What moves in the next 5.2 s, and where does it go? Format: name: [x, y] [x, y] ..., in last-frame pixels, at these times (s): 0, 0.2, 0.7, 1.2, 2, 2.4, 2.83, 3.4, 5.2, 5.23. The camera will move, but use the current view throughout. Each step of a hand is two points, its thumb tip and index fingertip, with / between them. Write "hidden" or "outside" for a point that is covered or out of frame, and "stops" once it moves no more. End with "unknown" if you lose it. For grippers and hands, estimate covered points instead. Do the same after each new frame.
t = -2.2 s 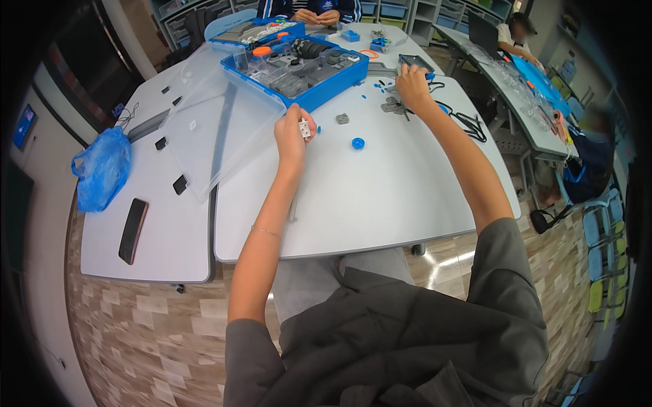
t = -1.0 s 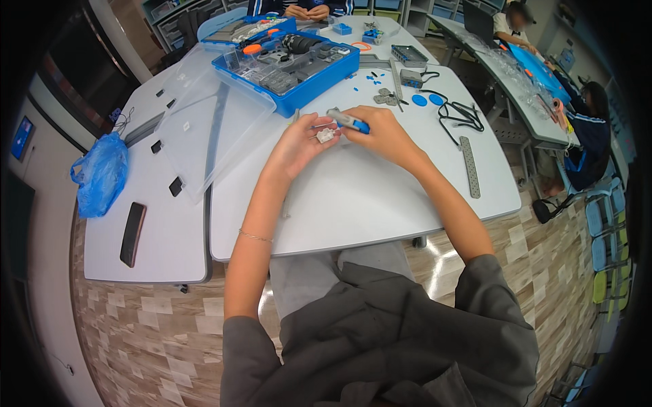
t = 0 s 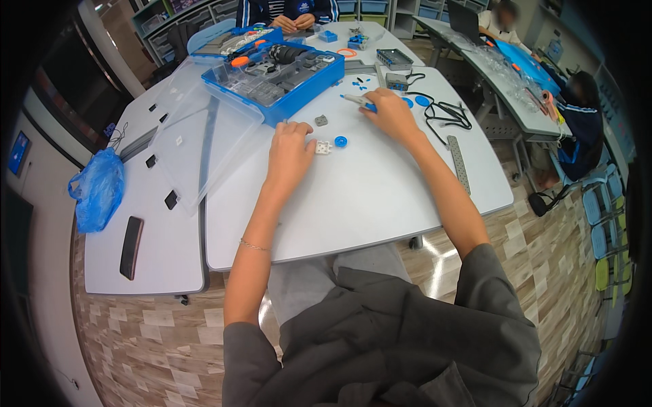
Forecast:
blue-handled gray pliers: [362, 102] [324, 118] [331, 107] [340, 112] [340, 116] [339, 119] [338, 116] [348, 110] [355, 105] [354, 105]
left hand: [313, 140]/[309, 132] [307, 136]/[302, 130] [306, 114]/[317, 110] [310, 119]/[311, 110] [321, 126]/[312, 114] [320, 131]/[314, 116] [325, 129]/[312, 116] [328, 131]/[314, 119] [316, 124]/[321, 122] [316, 124]/[321, 122]
right hand: [364, 112]/[367, 101] [330, 125]/[330, 113] [318, 127]/[317, 112] [335, 120]/[333, 101] [347, 122]/[342, 102] [344, 122]/[346, 110] [335, 126]/[349, 120] [328, 124]/[328, 121] [366, 83]/[336, 107] [365, 84]/[336, 108]

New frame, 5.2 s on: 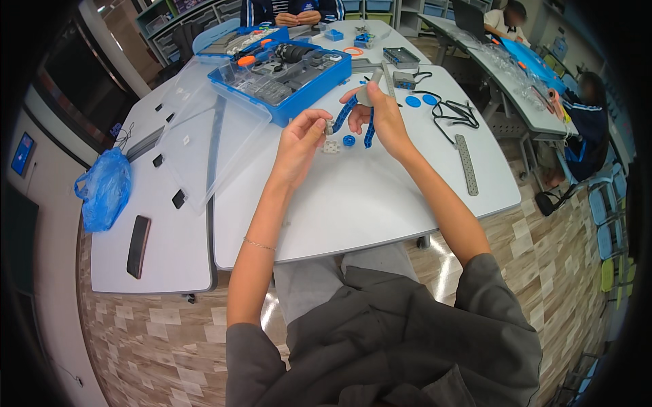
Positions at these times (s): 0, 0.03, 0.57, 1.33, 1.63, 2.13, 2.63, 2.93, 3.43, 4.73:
blue-handled gray pliers: [363, 101] [362, 101] [355, 104] [345, 108] [347, 107] [350, 105] [351, 110] [376, 92] [378, 98] [385, 92]
small gray perforated plate: [329, 127] [330, 127] [333, 129] [327, 126] [329, 124] [334, 115] [336, 119] [322, 117] [339, 121] [353, 133]
left hand: [324, 119]/[329, 117] [325, 120]/[329, 117] [331, 121]/[335, 120] [322, 118]/[329, 116] [325, 118]/[333, 115] [335, 120]/[336, 110] [332, 115]/[338, 112] [317, 109]/[330, 108] [335, 119]/[341, 112] [350, 131]/[352, 123]
right hand: [373, 79]/[344, 103] [373, 80]/[344, 104] [358, 87]/[343, 108] [334, 130]/[334, 112] [337, 124]/[339, 109] [340, 122]/[343, 104] [342, 122]/[343, 104] [357, 93]/[355, 96] [366, 84]/[361, 90] [385, 76]/[370, 84]

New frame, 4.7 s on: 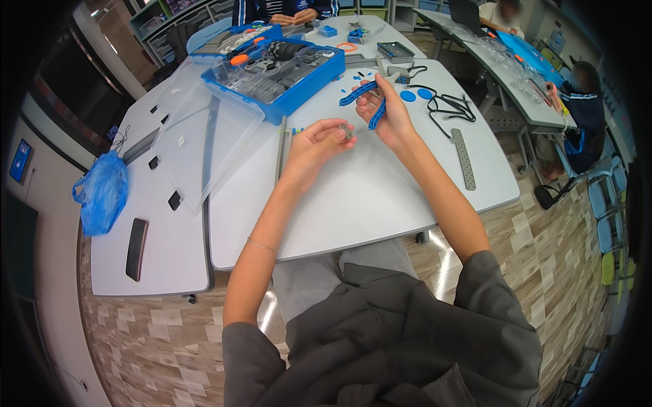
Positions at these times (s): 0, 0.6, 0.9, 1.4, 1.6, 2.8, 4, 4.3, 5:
blue-handled gray pliers: [379, 91] [377, 76] [379, 74] [346, 121] [342, 135] [347, 120] [363, 113] stops
small gray perforated plate: [346, 133] [313, 113] [307, 112] [299, 107] [301, 109] [318, 112] [286, 74] [315, 94] [306, 96]
left hand: [343, 131]/[345, 123] [322, 120]/[310, 104] [317, 117]/[310, 104] [294, 107]/[296, 98] [295, 108]/[299, 99] [314, 113]/[322, 104] [296, 82]/[284, 67] [322, 98]/[313, 78] [297, 92]/[310, 94]
right hand: [378, 75]/[364, 83] [371, 72]/[364, 76] [365, 79]/[362, 67] [338, 112]/[334, 101] [333, 125]/[326, 120] [336, 126]/[345, 115] [366, 78]/[359, 87] [361, 82]/[356, 89] [365, 75]/[354, 82]

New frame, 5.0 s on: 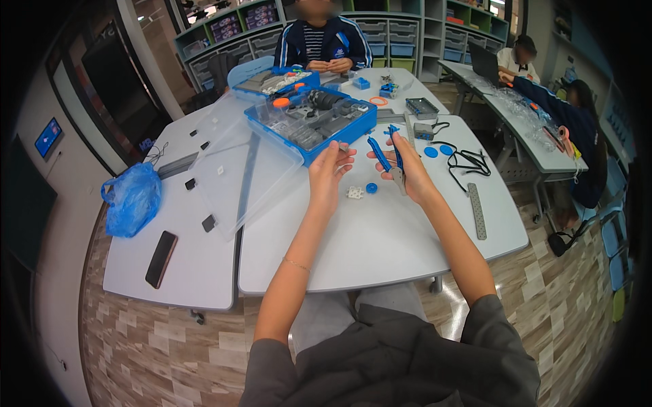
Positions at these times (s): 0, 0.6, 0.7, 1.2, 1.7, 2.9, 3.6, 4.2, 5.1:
blue-handled gray pliers: [393, 167] [380, 169] [392, 159] [389, 162] [377, 172] [378, 171] [374, 174] [372, 166] [398, 134]
small gray perforated plate: [342, 148] [346, 145] [348, 145] [369, 156] hidden hidden [361, 175] [355, 164] [342, 169]
left hand: [335, 143]/[346, 146] [350, 152]/[344, 138] [353, 154]/[349, 138] [370, 164]/[367, 148] [355, 156]/[361, 174] [352, 156]/[363, 179] [349, 159]/[361, 182] [334, 147]/[342, 166] [334, 157]/[348, 176]
right hand: [395, 133]/[385, 137] [366, 170]/[363, 143] [375, 158]/[372, 143] [371, 157]/[374, 168] [362, 170]/[362, 178] [368, 177]/[365, 168] [370, 181]/[364, 169] [370, 155]/[371, 153] [390, 139]/[394, 139]

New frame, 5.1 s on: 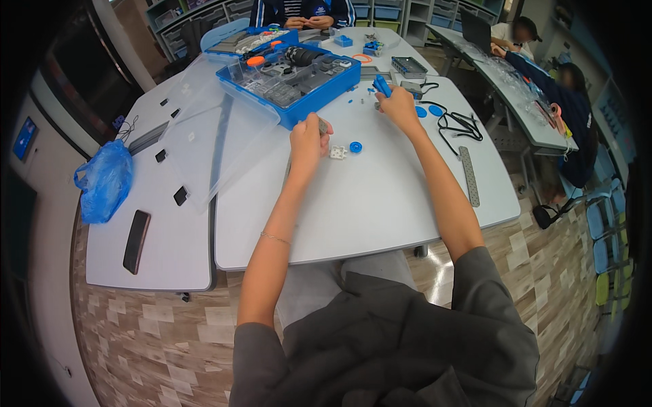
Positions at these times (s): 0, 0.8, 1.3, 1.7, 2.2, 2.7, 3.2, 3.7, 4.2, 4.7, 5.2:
blue-handled gray pliers: [385, 90] [367, 122] [401, 111] [427, 132] [437, 143] stops
small gray perforated plate: [323, 127] [356, 131] [358, 130] [358, 130] [359, 130] [364, 130] [350, 126] [354, 125] [346, 123] stops
left hand: [314, 115]/[329, 134] [341, 138]/[332, 136] [339, 156]/[337, 142] [347, 157]/[341, 141] [368, 150]/[363, 142] [359, 132]/[360, 125] [346, 127]/[346, 122] [347, 121]/[354, 117] [347, 128]/[344, 118] [348, 126]/[349, 113] [343, 123]/[347, 120]
right hand: [374, 97]/[379, 97] [357, 134]/[358, 115] [388, 126]/[396, 120] [408, 146]/[422, 129] [390, 117]/[393, 111] [374, 119]/[368, 128] [359, 131]/[356, 126] [360, 132]/[356, 120] [356, 128]/[355, 126] stops

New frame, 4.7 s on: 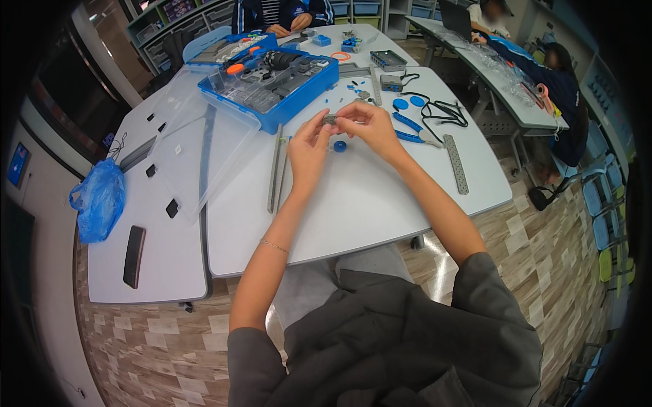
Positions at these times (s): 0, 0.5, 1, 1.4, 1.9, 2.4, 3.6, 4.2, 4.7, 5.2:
small gray perforated plate: [330, 119] [330, 123] [329, 122] [329, 123] [330, 119] [329, 120] [335, 133] [334, 121] stops
left hand: [328, 125]/[328, 112] [323, 123]/[327, 119] [323, 123]/[326, 118] [325, 124]/[324, 123] [330, 123]/[327, 117] [329, 125]/[328, 119] [334, 137]/[336, 136] [331, 130]/[332, 124] stops
right hand: [340, 121]/[339, 119] [338, 123]/[337, 121] [337, 125]/[336, 120] [339, 125]/[336, 120] [340, 123]/[337, 119] [338, 124]/[336, 122] [341, 137]/[344, 134] [342, 122]/[338, 113] [340, 129]/[337, 119] [338, 129]/[338, 124]

